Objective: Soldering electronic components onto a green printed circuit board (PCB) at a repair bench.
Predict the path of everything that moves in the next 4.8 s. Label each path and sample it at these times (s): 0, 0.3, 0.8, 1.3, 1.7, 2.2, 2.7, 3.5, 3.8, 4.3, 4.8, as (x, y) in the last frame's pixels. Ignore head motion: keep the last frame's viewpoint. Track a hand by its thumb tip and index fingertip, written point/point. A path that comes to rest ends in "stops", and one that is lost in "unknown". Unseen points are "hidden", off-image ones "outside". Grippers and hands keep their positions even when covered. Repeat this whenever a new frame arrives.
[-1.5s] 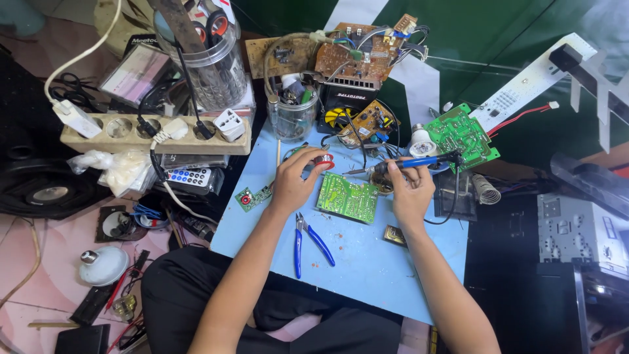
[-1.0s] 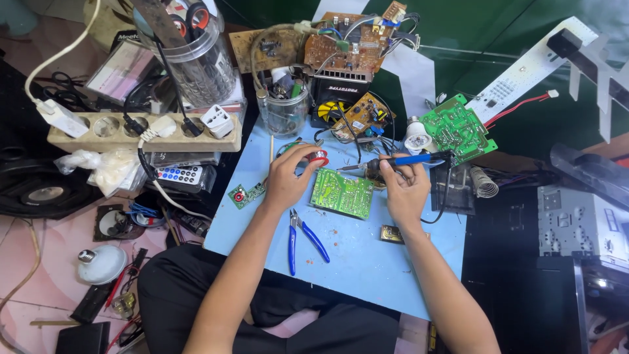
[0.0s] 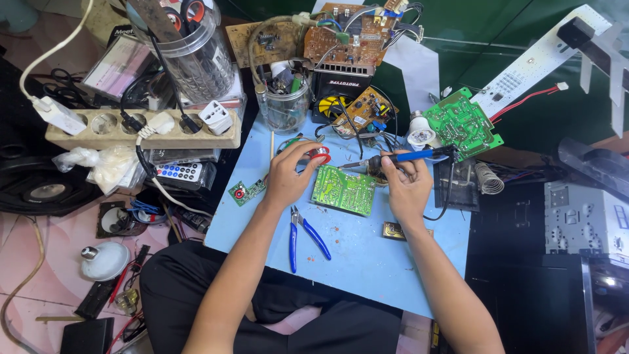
blue-handled soldering iron: (396, 158) (396, 159) (396, 159) (396, 158) (397, 158) (404, 160) (406, 160) (407, 164) (399, 174) (372, 198) (361, 183)
small red spool of solder wire: (319, 154) (320, 155) (319, 155) (320, 155) (320, 155) (319, 153) (320, 155) (318, 164) (323, 166) (327, 172) (335, 180)
left hand: (322, 156)/(321, 146) (322, 156)/(321, 145) (322, 156)/(321, 145) (322, 156)/(321, 145) (322, 156)/(321, 145) (322, 157)/(321, 143) (320, 156)/(324, 151) (322, 165)/(313, 163) (318, 169)/(312, 165) (324, 175)/(317, 171) (334, 180)/(323, 182)
right hand: (385, 160)/(394, 151) (385, 160)/(394, 152) (384, 160)/(394, 153) (385, 159)/(395, 152) (386, 159)/(396, 152) (392, 160)/(402, 152) (393, 161)/(404, 153) (394, 163)/(407, 157) (385, 171)/(397, 169) (363, 191)/(356, 193) (342, 190)/(344, 178)

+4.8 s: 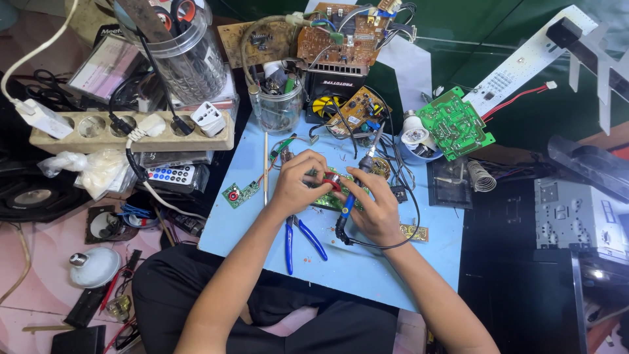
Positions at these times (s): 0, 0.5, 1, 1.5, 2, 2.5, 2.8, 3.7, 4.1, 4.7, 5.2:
blue-handled soldering iron: (357, 184) (365, 182) (362, 179) (365, 178) (363, 178) (363, 178) (369, 177) (368, 177) (365, 177) stops
small red spool of solder wire: (331, 181) (338, 179) (339, 180) (342, 181) (339, 181) (341, 183) (346, 183) (344, 186) (342, 190) (333, 196) (335, 194)
left hand: (330, 181)/(319, 184) (337, 186)/(336, 180) (338, 191)/(335, 185) stops
right hand: (338, 191)/(340, 179) (348, 186)/(352, 173) (349, 188)/(347, 176) (351, 186)/(350, 174) (350, 183)/(347, 173) (340, 191)/(347, 173) (343, 190)/(351, 172) (338, 195)/(350, 175) (337, 199)/(345, 177) (333, 205)/(340, 185) (334, 203)/(340, 184)

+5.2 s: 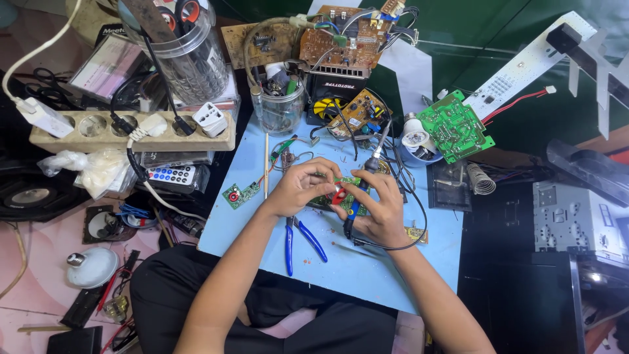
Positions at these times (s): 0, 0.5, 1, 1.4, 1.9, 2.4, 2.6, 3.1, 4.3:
blue-handled soldering iron: (363, 182) (361, 183) (359, 184) (364, 182) (370, 188) (399, 191) (411, 172) (407, 167) (399, 165)
small red spool of solder wire: (336, 195) (333, 198) (329, 197) (333, 191) (316, 169) (308, 159) (311, 156) (305, 157) (306, 160)
left hand: (335, 187)/(332, 185) (334, 184)/(332, 182) (332, 178)/(332, 177) (339, 192)/(337, 181) (317, 164)/(317, 160) (307, 151)/(315, 151) (311, 154)/(319, 148) (306, 158)/(312, 151) (311, 163)/(310, 150)
right hand: (335, 204)/(341, 185) (333, 205)/(339, 186) (333, 204)/(336, 187) (335, 201)/(342, 184) (361, 186)/(354, 178) (387, 185)/(389, 180) (398, 169)/(408, 165) (393, 163)/(402, 157) (388, 163)/(393, 157)

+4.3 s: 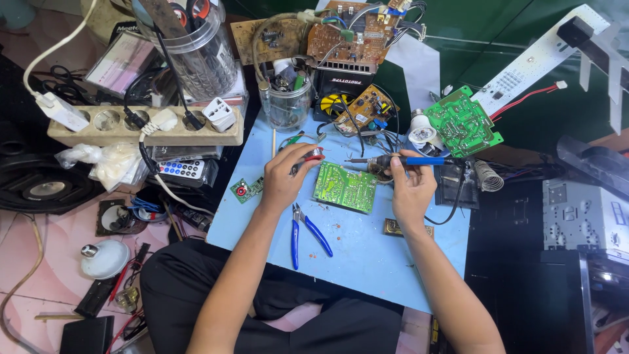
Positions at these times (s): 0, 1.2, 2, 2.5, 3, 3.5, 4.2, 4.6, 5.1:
left hand: (319, 158)/(318, 145) (322, 161)/(324, 149) stops

